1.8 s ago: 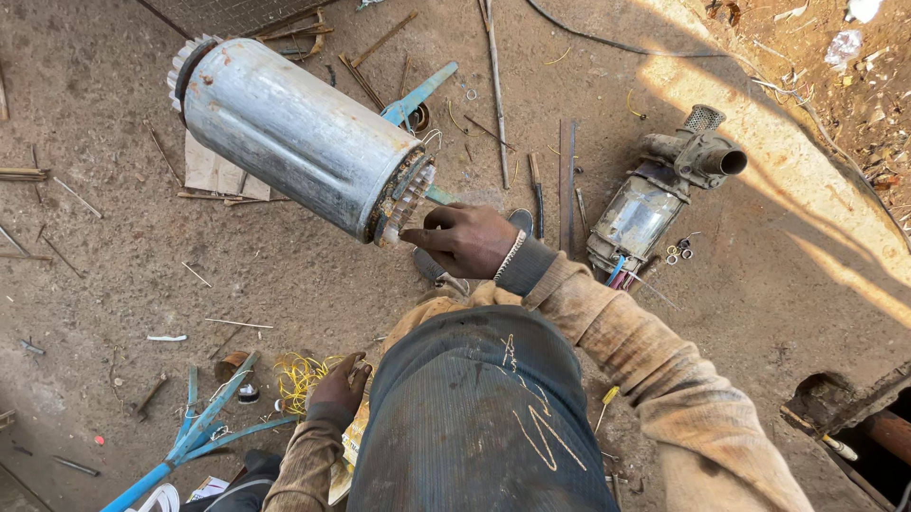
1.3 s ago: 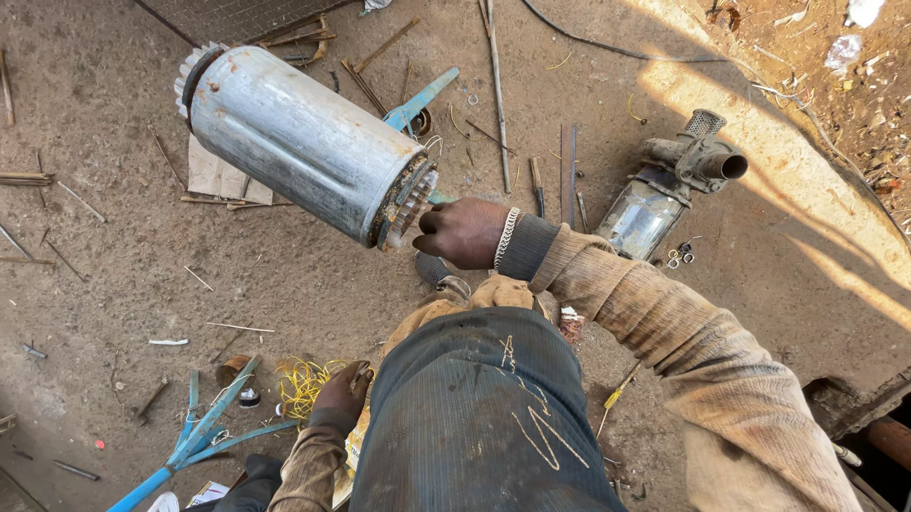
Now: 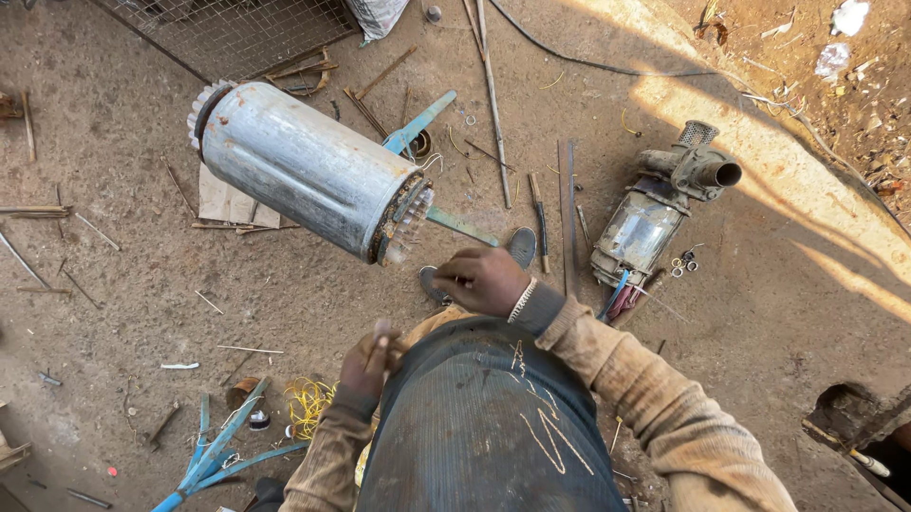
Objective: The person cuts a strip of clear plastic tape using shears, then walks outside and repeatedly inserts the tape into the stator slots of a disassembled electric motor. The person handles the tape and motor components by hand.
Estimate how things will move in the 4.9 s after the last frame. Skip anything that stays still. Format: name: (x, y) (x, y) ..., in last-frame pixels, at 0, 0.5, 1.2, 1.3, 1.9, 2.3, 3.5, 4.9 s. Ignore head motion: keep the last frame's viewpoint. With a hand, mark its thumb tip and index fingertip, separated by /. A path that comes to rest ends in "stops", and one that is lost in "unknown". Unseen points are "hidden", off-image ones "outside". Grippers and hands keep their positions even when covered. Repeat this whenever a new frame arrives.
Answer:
clear plastic strip: (384, 330) (430, 296) (442, 313) (444, 314) (445, 326) (436, 327) (443, 330) (431, 316)
left hand: (384, 341)/(399, 339) (438, 305)/(445, 304) (441, 321)/(439, 306) (441, 320)/(441, 311) (431, 332)/(436, 316) (444, 329)/(450, 317) (453, 331)/(452, 325) (334, 276)/(338, 277)
right hand: (437, 283)/(438, 275) (439, 297)/(436, 308) (465, 320)/(468, 297) (451, 338)/(454, 299) (448, 344)/(446, 318) (455, 338)/(456, 319) (460, 345)/(457, 334) (516, 366)/(526, 363)

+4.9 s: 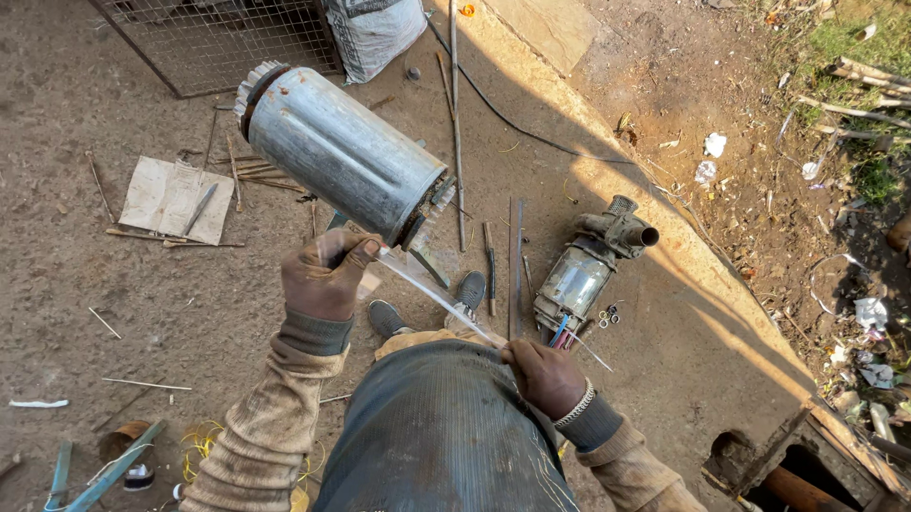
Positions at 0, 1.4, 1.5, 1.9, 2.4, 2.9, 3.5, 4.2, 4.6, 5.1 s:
clear plastic strip: (441, 300) hidden hidden hidden (420, 237) (418, 251) (430, 252) (420, 244) (417, 238) (409, 245)
left hand: (369, 244)/(370, 246) (329, 355)/(334, 356) (324, 362)/(329, 363) (324, 377)/(330, 377) (325, 373)/(330, 374) stops
right hand: (506, 360)/(514, 359) (412, 247)/(405, 234) (409, 247)/(401, 235) (427, 254)/(413, 230) (423, 254)/(421, 250) (425, 260)/(421, 260) (445, 270)/(443, 268) (427, 257)/(431, 261) (424, 247)/(421, 242) (430, 254)/(418, 245)

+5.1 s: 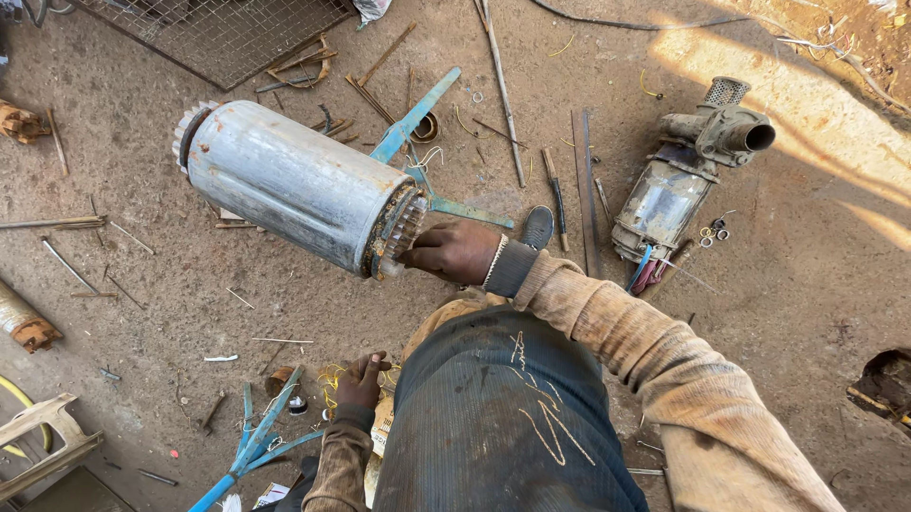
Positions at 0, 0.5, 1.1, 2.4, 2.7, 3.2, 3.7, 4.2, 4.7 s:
clear plastic strip: hidden (411, 307) (453, 318) (477, 341) (481, 372) (453, 333) (462, 325) (463, 360) (430, 316)
left hand: (375, 356)/(385, 354) (430, 321)/(449, 323) (444, 308)/(449, 296) (455, 331)/(460, 319) (461, 331)/(465, 320) (451, 330)/(444, 323) (370, 306)/(369, 304) (439, 336)/(439, 323) (403, 312)/(405, 305)
right hand: (420, 267)/(406, 261) (435, 322)/(420, 314) (460, 321)/(457, 304) (464, 361)/(463, 330) (468, 355)/(463, 332) (457, 349)/(458, 332) (547, 356)/(551, 343) (457, 378)/(451, 346) (464, 345)/(442, 329)

